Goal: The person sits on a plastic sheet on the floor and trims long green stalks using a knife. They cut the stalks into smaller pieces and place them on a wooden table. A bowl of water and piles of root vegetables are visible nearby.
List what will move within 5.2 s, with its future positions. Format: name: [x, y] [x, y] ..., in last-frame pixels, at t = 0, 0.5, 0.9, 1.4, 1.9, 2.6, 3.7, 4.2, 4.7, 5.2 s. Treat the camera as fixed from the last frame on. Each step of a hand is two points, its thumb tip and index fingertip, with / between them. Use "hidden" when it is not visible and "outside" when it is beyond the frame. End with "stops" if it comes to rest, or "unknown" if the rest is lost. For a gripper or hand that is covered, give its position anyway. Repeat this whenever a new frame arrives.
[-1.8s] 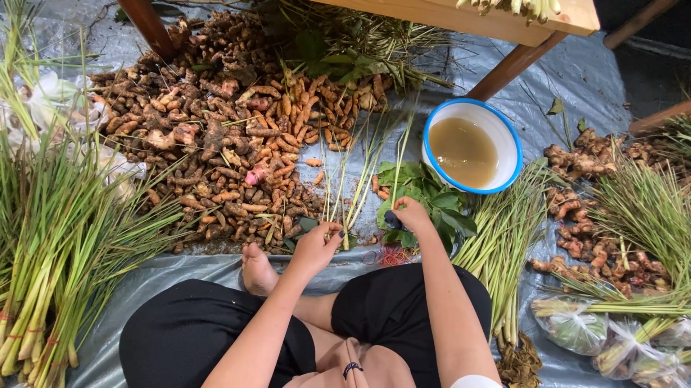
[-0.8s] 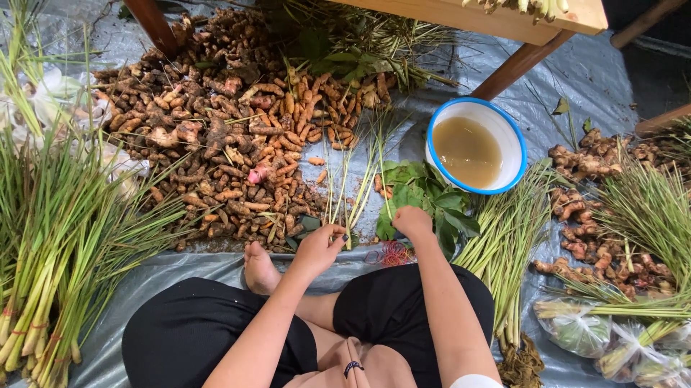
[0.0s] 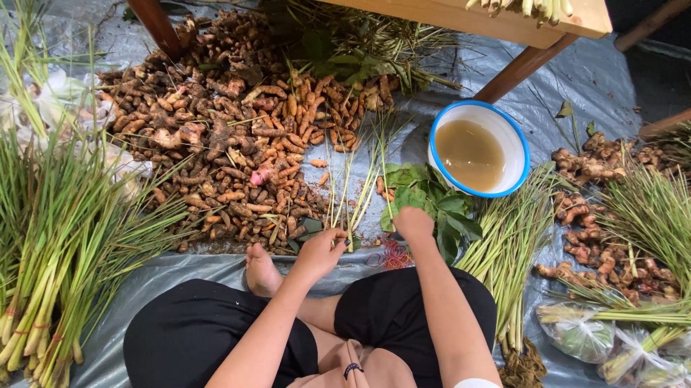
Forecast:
lemongrass stalk: [383, 167] [387, 168] [340, 180] [364, 141] [398, 177] [421, 207] [375, 191] [418, 186] [394, 183] [386, 161]
dark gray wiping cloth: [396, 234] [391, 240] [384, 235] [375, 228] [369, 219] [411, 212] [359, 221] [397, 211] [370, 218] [359, 226]
left hand: [342, 242]/[344, 234] [343, 241]/[346, 234] [348, 240]/[355, 236] [336, 222]/[347, 224] [353, 244]/[359, 249] [338, 247]/[341, 244] [347, 243]/[349, 243] [354, 265]/[350, 269] [348, 248]/[351, 259] [341, 241]/[338, 235]
right hand: [401, 218]/[404, 224] [387, 227]/[387, 227] [344, 268]/[339, 265] [381, 228]/[380, 225] [377, 218]/[374, 214] [419, 205]/[418, 204] [362, 219]/[360, 220] [401, 204]/[397, 209] [371, 214]/[370, 221] [357, 224]/[356, 231]

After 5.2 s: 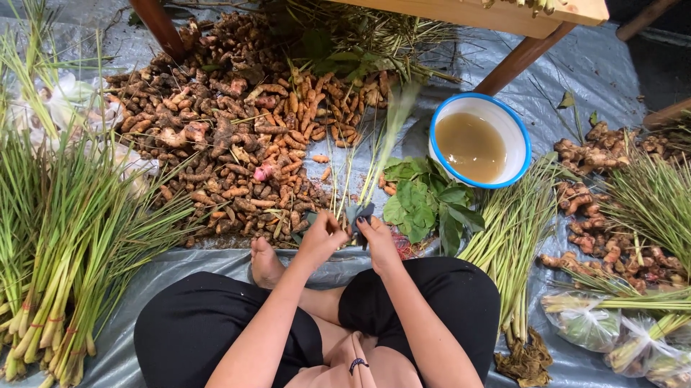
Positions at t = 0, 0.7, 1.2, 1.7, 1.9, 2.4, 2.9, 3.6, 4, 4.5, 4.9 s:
lemongrass stalk: [384, 154] [272, 151] [308, 139] [258, 157] [330, 141] [403, 180] [415, 207] [410, 178] [378, 155] [384, 167] [388, 170]
dark gray wiping cloth: [360, 219] [344, 228] [343, 225] [352, 218] [364, 212] [382, 203] [444, 190] [492, 201] [487, 214] [376, 207] [383, 205]
left hand: [342, 233]/[339, 227] [323, 206]/[329, 212] [334, 209]/[332, 209] [327, 210]/[334, 212] [340, 222]/[345, 222] [345, 244]/[346, 251] [340, 251]/[338, 257] [336, 236]/[339, 233] [337, 225]/[337, 223] [347, 235]/[350, 234] [350, 236]/[353, 233]
right hand: [357, 216]/[357, 224] [347, 230]/[347, 239] [346, 228]/[345, 239] [358, 220]/[351, 226] [368, 212]/[362, 212] [382, 207]/[376, 209] [442, 188]/[441, 184] [503, 197]/[499, 191] [498, 211]/[499, 214] [371, 202]/[369, 199] [384, 201]/[379, 203]

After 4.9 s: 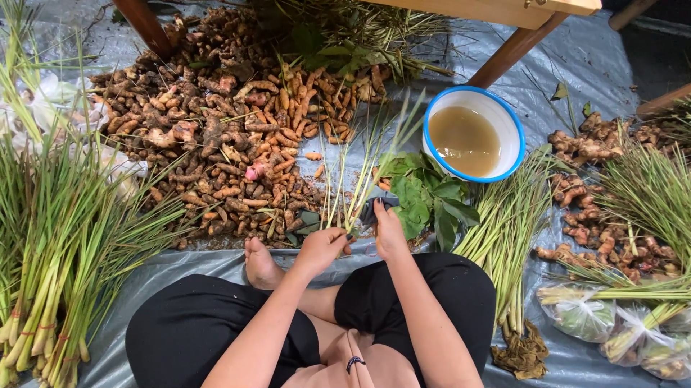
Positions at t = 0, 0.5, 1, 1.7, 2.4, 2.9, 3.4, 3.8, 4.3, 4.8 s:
lemongrass stalk: [381, 169] [398, 176] [390, 170] [387, 174] [364, 133] [292, 148] [246, 169] [246, 166] [296, 125] [375, 162]
dark gray wiping cloth: [377, 205] [368, 208] [381, 207] [368, 210] [348, 221] [335, 231] [339, 231] [342, 228] [352, 223] [354, 212]
left hand: [344, 236]/[347, 234] [348, 243]/[351, 240] [348, 242]/[352, 242] [349, 244]/[349, 239] [341, 237]/[339, 240] [324, 216]/[328, 212] [297, 205]/[307, 206] [300, 204]/[309, 210] [320, 212]/[326, 199] [338, 239]/[340, 229]
right hand: [378, 201]/[373, 203] [386, 208]/[371, 204] [379, 205]/[388, 200] [372, 203]/[374, 200] [347, 218]/[345, 211] [339, 230]/[332, 228] [339, 232]/[334, 227] [345, 224]/[339, 217] [351, 219]/[350, 213] [359, 213]/[362, 206]

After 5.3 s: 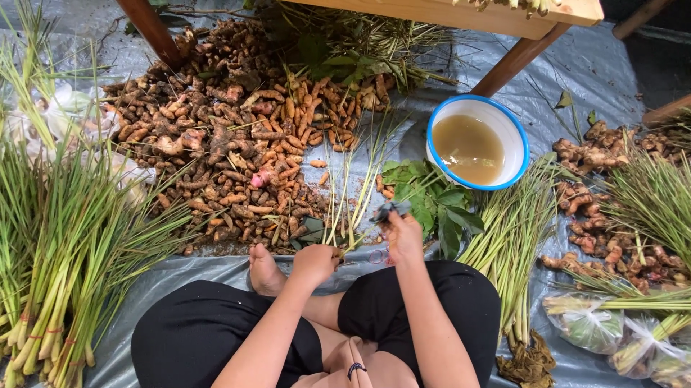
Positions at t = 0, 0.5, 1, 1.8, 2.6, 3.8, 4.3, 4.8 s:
lemongrass stalk: [409, 205] [414, 217] [375, 166] [408, 180] [394, 147] [272, 172] [372, 165] [411, 202]
dark gray wiping cloth: [391, 211] [449, 202] [462, 204] [386, 209] [354, 229] [351, 228] [357, 219] [393, 212]
left hand: [337, 258]/[336, 259] [330, 262]/[326, 272] [340, 247]/[343, 240] [351, 261]/[348, 259] [349, 245]/[344, 254] [326, 218]/[333, 215] [343, 235]/[347, 233] [341, 251]/[342, 251]
right hand: [391, 209]/[393, 204] [452, 199]/[456, 194] [467, 201]/[470, 197] [389, 202]/[385, 203] [353, 220]/[351, 220] [350, 228]/[345, 230] [365, 215]/[361, 218] [393, 205]/[394, 200]

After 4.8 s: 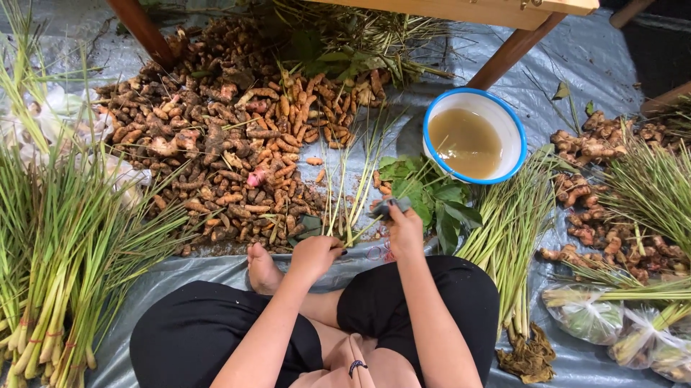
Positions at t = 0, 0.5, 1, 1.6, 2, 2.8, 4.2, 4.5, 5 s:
lemongrass stalk: [408, 197] [408, 215] [362, 170] [387, 172] [365, 151] [302, 142] [409, 222] [405, 231] [323, 140]
dark gray wiping cloth: [390, 208] [462, 190] [430, 196] [380, 208] [358, 218] [343, 230] [458, 200] [510, 208] [392, 210]
left hand: [338, 248]/[339, 248] [330, 258]/[330, 260] [335, 236]/[335, 230] [347, 258]/[344, 255] [342, 241]/[344, 252] [323, 220]/[332, 218] [337, 260]/[341, 257] [330, 259]/[336, 259] [331, 225]/[336, 222]
right hand: [390, 201]/[390, 196] [468, 187]/[467, 179] [436, 187]/[433, 187] [375, 202]/[376, 200] [348, 214]/[352, 213] [337, 233]/[339, 226] [464, 196]/[465, 189] [518, 207]/[522, 200] [384, 204]/[390, 215]

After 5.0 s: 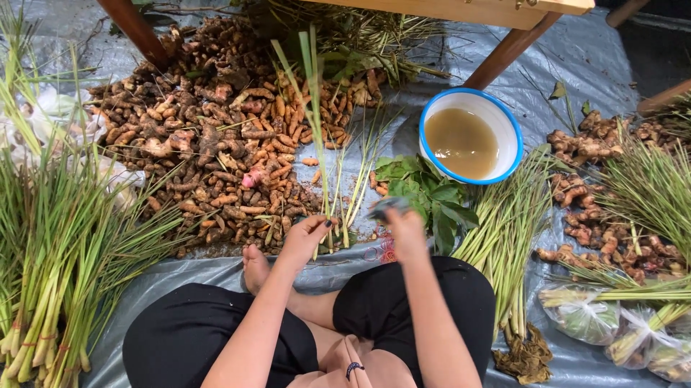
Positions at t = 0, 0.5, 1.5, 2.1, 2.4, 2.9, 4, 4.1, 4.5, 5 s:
lemongrass stalk: [318, 138] [281, 130] [291, 133] [491, 4] outside outside hidden hidden hidden hidden
dark gray wiping cloth: [389, 208] [341, 232] [342, 238] [446, 110] [522, 17] outside [387, 233] [390, 221] [399, 210] [396, 196]
left hand: [328, 224]/[333, 221] [324, 219]/[324, 219] [326, 214]/[321, 219] [328, 222]/[326, 211] [326, 226]/[327, 216] [328, 229]/[330, 220] [312, 232]/[314, 225] [311, 235]/[312, 228] [300, 234]/[309, 226] [315, 238]/[312, 236]
right hand: [381, 202]/[387, 213] [333, 235]/[336, 226] [333, 240]/[331, 231] [466, 100]/[461, 108] [511, 13]/[508, 18] outside/[501, 5] [391, 221]/[391, 220] [393, 216]/[396, 215] [401, 210]/[406, 208] [395, 198]/[404, 198]

